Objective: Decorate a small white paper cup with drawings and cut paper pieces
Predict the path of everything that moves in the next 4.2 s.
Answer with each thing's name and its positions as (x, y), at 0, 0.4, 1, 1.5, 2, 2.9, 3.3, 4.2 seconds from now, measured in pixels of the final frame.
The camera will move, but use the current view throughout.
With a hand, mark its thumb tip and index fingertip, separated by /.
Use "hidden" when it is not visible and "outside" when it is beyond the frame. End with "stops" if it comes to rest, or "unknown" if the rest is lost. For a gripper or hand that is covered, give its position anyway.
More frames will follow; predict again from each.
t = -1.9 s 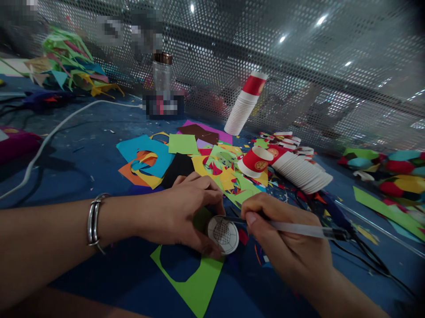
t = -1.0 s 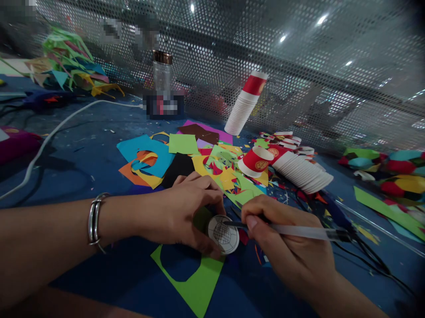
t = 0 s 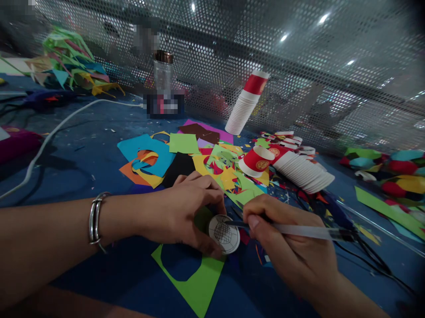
black pen with a translucent barrel: (288, 230) (287, 227) (289, 230) (288, 232) (289, 232) (289, 230) (288, 230) (305, 231)
right hand: (253, 213)/(246, 229) (253, 212)/(247, 226) (253, 214)/(246, 229) (253, 212)/(246, 224) (254, 214)/(248, 229) (255, 214)/(248, 229) (257, 212)/(251, 229) (266, 211)/(257, 227)

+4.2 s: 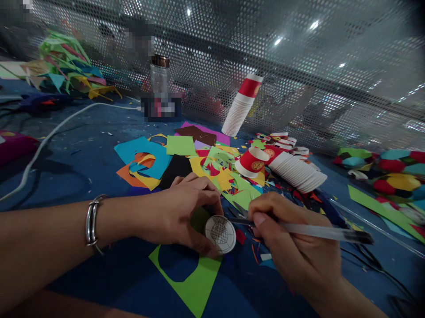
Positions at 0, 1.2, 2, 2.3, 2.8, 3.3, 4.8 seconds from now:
black pen with a translucent barrel: (297, 229) (340, 236) (285, 226) (282, 223) (280, 224) (280, 225) (277, 227)
left hand: (219, 259)/(221, 220) (203, 253)/(231, 225) (212, 250)/(230, 205) (213, 247)/(230, 204) (214, 246)/(225, 213) (213, 246)/(220, 216) (217, 246)/(216, 218)
right hand: (260, 210)/(252, 226) (282, 208)/(274, 225) (253, 213)/(248, 229) (249, 212)/(245, 227) (249, 213)/(244, 228) (250, 211)/(246, 225) (248, 213)/(242, 228)

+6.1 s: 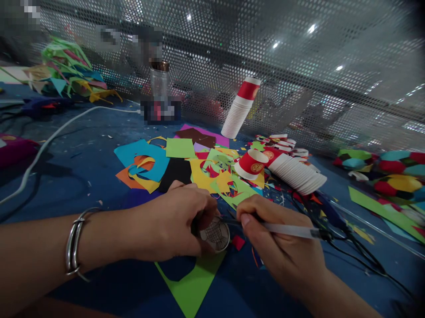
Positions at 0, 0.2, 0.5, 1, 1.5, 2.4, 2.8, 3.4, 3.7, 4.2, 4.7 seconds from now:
left hand: (210, 250)/(211, 228) (213, 250)/(212, 229) (211, 252)/(210, 230) (212, 252)/(212, 229) (211, 253)/(211, 231) (211, 253)/(209, 233) (211, 252)/(202, 234) (208, 250)/(196, 233) stops

